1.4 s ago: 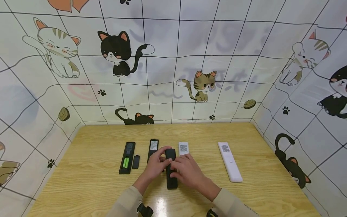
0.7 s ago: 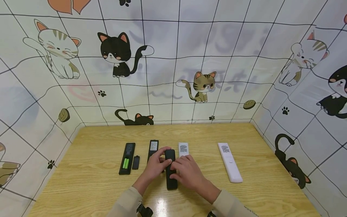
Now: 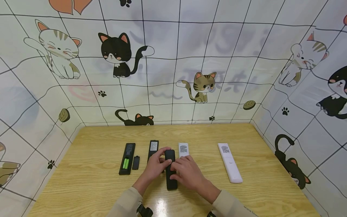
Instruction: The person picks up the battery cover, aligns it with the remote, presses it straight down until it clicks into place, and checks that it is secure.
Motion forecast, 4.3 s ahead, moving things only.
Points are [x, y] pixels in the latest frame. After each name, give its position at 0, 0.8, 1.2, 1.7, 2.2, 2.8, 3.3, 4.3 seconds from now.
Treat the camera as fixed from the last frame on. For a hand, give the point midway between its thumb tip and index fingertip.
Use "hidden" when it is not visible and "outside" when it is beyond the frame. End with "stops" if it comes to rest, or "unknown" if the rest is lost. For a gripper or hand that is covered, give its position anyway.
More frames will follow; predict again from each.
right hand: [174, 175] [175, 169] [174, 173] [174, 173] [175, 173] [174, 174] [174, 174] [176, 166]

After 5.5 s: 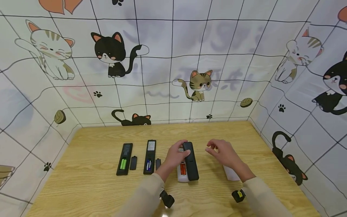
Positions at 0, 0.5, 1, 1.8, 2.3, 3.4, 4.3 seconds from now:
rounded black remote: [190, 161] [203, 162] [206, 164] stops
left hand: [191, 145] [203, 146] [205, 149] [205, 152] [203, 149] [180, 147] [183, 150]
right hand: [209, 149] [217, 148] [217, 151] [215, 153] [214, 153] [195, 165] [192, 167]

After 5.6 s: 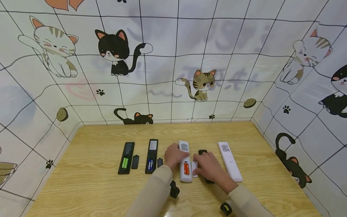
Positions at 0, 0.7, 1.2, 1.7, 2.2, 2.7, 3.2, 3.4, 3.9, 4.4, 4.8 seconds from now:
white remote with orange batteries: [185, 162] [183, 157] [180, 157] [175, 158] stops
white battery cover: [195, 169] [196, 167] [197, 166] [189, 169] [183, 169] [176, 168] stops
left hand: [187, 152] [184, 144] [181, 143] [176, 145] stops
right hand: [196, 168] [198, 163] [197, 162] [190, 165] [185, 165] [178, 164] stops

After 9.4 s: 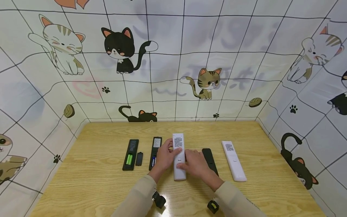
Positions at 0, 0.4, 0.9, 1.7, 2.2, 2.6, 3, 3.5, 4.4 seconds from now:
white remote with orange batteries: [179, 157] [179, 157] [181, 159] [192, 163] [193, 164] [192, 163] stops
white battery cover: [179, 168] [180, 169] [182, 170] [193, 173] [195, 173] [194, 172] [193, 172] stops
left hand: [181, 143] [180, 144] [182, 146] [193, 150] [193, 152] [192, 151] [190, 150] [190, 151] [176, 144]
right hand: [182, 161] [183, 163] [194, 151] [205, 148] [205, 150] [205, 152] [204, 153] [203, 154] [194, 155]

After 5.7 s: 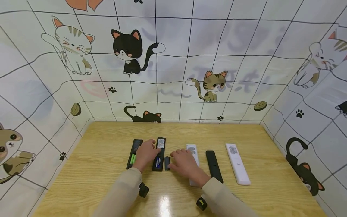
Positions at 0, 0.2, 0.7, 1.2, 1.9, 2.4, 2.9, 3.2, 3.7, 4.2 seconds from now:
black remote with blue batteries: [159, 154] [159, 154] [160, 154] [160, 154] [159, 154] [160, 153] [159, 148] [159, 149] [166, 154] [174, 157]
black battery cover: [167, 163] [167, 163] [167, 163] [167, 163] [168, 163] [168, 164] [169, 162] [171, 162] [180, 164] [188, 165]
left hand: [160, 146] [161, 146] [162, 147] [162, 149] [162, 148] [162, 145] [160, 139] [161, 140] [168, 145] [175, 149]
right hand: [171, 161] [171, 161] [170, 162] [168, 162] [170, 162] [170, 161] [170, 159] [173, 159] [181, 160] [189, 161]

